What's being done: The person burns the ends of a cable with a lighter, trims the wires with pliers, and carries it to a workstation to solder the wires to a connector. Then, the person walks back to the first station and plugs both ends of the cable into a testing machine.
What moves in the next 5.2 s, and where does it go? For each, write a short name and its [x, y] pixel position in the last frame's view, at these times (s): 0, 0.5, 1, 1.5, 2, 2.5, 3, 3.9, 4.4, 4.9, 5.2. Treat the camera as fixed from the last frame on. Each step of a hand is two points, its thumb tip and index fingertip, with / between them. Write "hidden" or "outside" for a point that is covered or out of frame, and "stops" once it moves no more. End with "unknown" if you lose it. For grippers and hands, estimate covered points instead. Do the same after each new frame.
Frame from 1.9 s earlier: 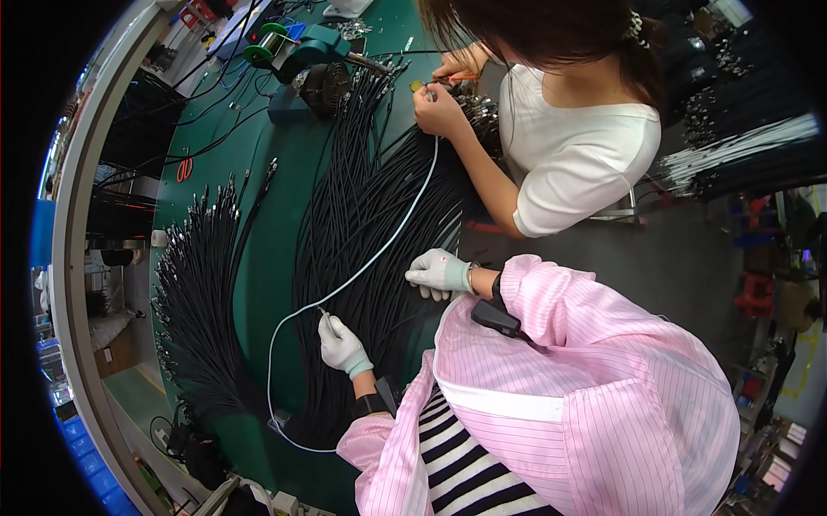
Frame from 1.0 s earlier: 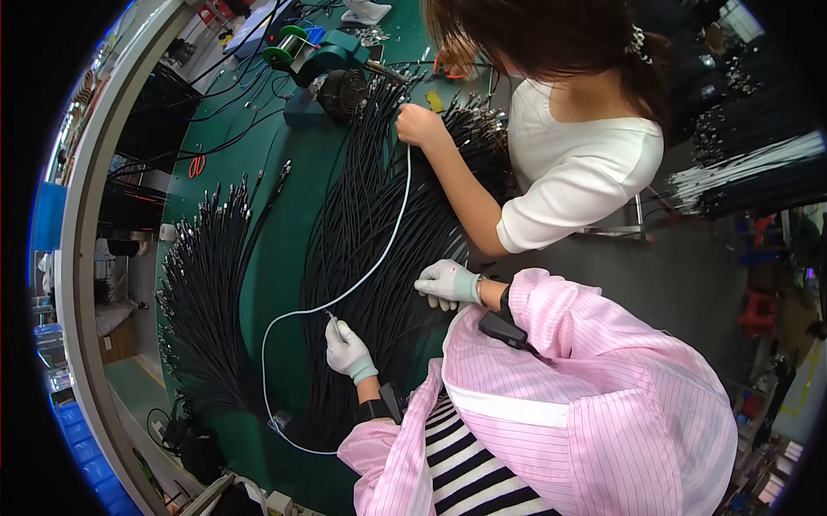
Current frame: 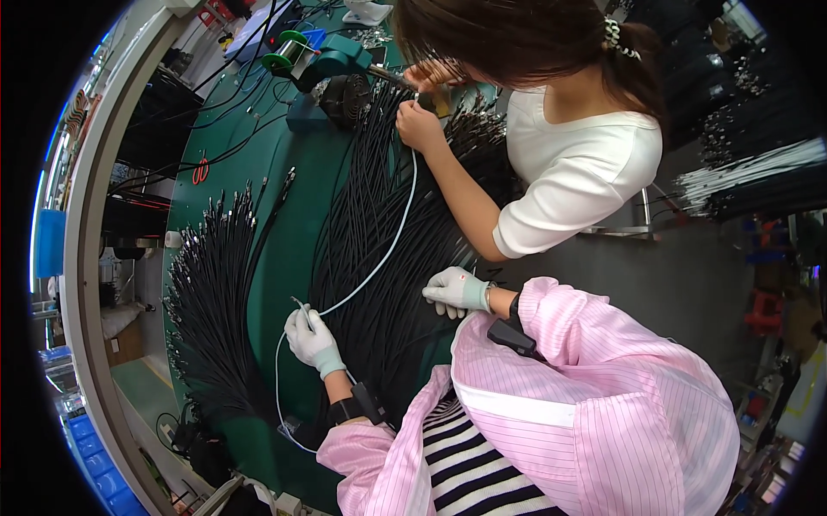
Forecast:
light blue cable: [331, 310] [332, 311] [329, 311] [329, 312] [328, 313] [329, 311] [328, 311] [343, 300] [342, 300] [347, 316] [425, 415]
left hand: [311, 312]/[306, 307] [327, 323]/[320, 316] [341, 337]/[334, 332] [346, 337]/[340, 332] [341, 336]/[335, 330] [343, 334]/[338, 329] [336, 333]/[331, 328] [335, 307]/[328, 296] [335, 309]/[328, 301] [336, 331]/[332, 330] [394, 424]/[394, 424]

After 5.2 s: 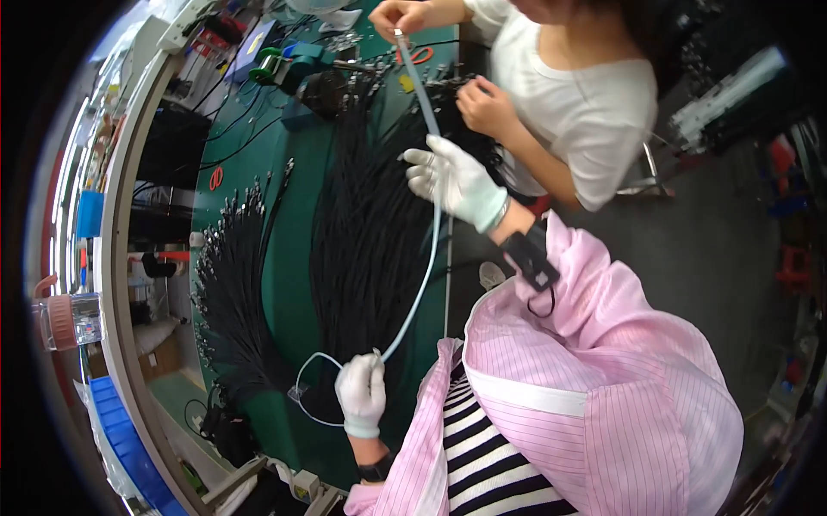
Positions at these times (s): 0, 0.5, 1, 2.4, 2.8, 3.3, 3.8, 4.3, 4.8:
light blue cable: [394, 346] [545, 350] [801, 325] hidden hidden hidden hidden hidden hidden
left hand: [372, 363]/[373, 363] [535, 389]/[546, 384] [806, 302]/[802, 301] unknown
right hand: [436, 144]/[413, 145] [620, 341]/[603, 350] [782, 345]/[775, 343] unknown

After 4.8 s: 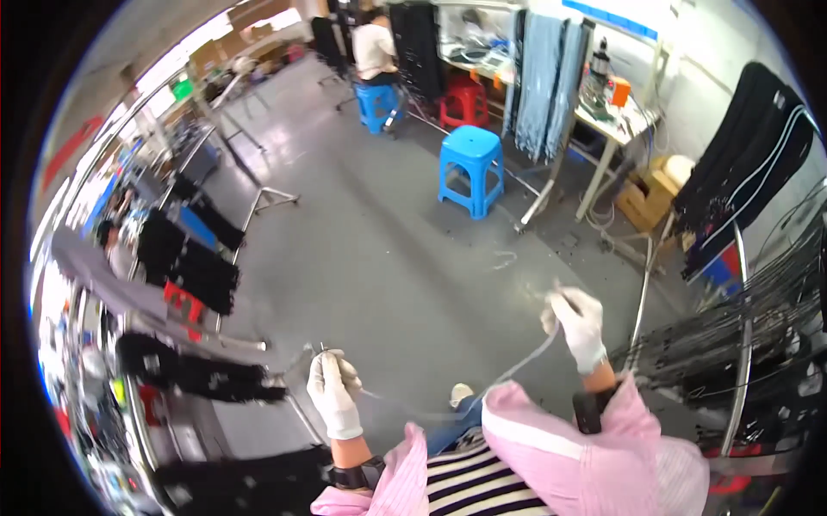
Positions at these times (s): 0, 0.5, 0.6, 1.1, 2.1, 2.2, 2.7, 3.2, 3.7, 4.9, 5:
light blue cable: [452, 414] [403, 145] [404, 120] [441, 85] [461, 87] stops
left hand: [325, 357]/[340, 360] [331, 133]/[338, 136] [361, 96]/[368, 100] [447, 63]/[450, 67] [480, 74]/[482, 77] [480, 73]/[482, 77] [480, 73]/[483, 77] [480, 74]/[483, 77] [480, 74]/[483, 77] [470, 72]/[475, 78] [470, 72]/[475, 78]
right hand: [556, 298]/[548, 302] [463, 115]/[461, 120] [474, 95]/[471, 100] [474, 71]/[469, 75] [485, 78]/[481, 81] [485, 78]/[482, 81] [489, 76]/[485, 78] [490, 76]/[486, 78] [492, 76]/[488, 79] [498, 81]/[492, 85] [498, 81]/[492, 85]

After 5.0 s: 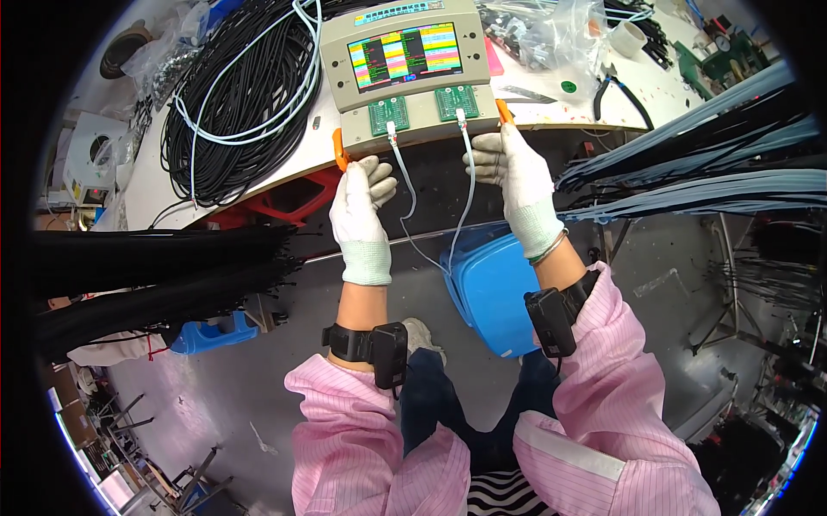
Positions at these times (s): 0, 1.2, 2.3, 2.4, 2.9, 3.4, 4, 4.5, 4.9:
light blue cable: [455, 292] [451, 282] [445, 247] [501, 254] [518, 225] [508, 242] [521, 229] [505, 213] [485, 197]
black and blue cutting pliers: [615, 88] [615, 88] [615, 88] [615, 88] [603, 87] [604, 158] [591, 144] [561, 119] [538, 110]
left hand: [348, 169]/[374, 160] [354, 158]/[379, 154] [432, 159]/[446, 137] [463, 151]/[488, 141] [506, 141]/[515, 150] [526, 125]/[528, 117] [543, 124]/[538, 113] [516, 97]/[517, 94] [494, 80]/[488, 77]

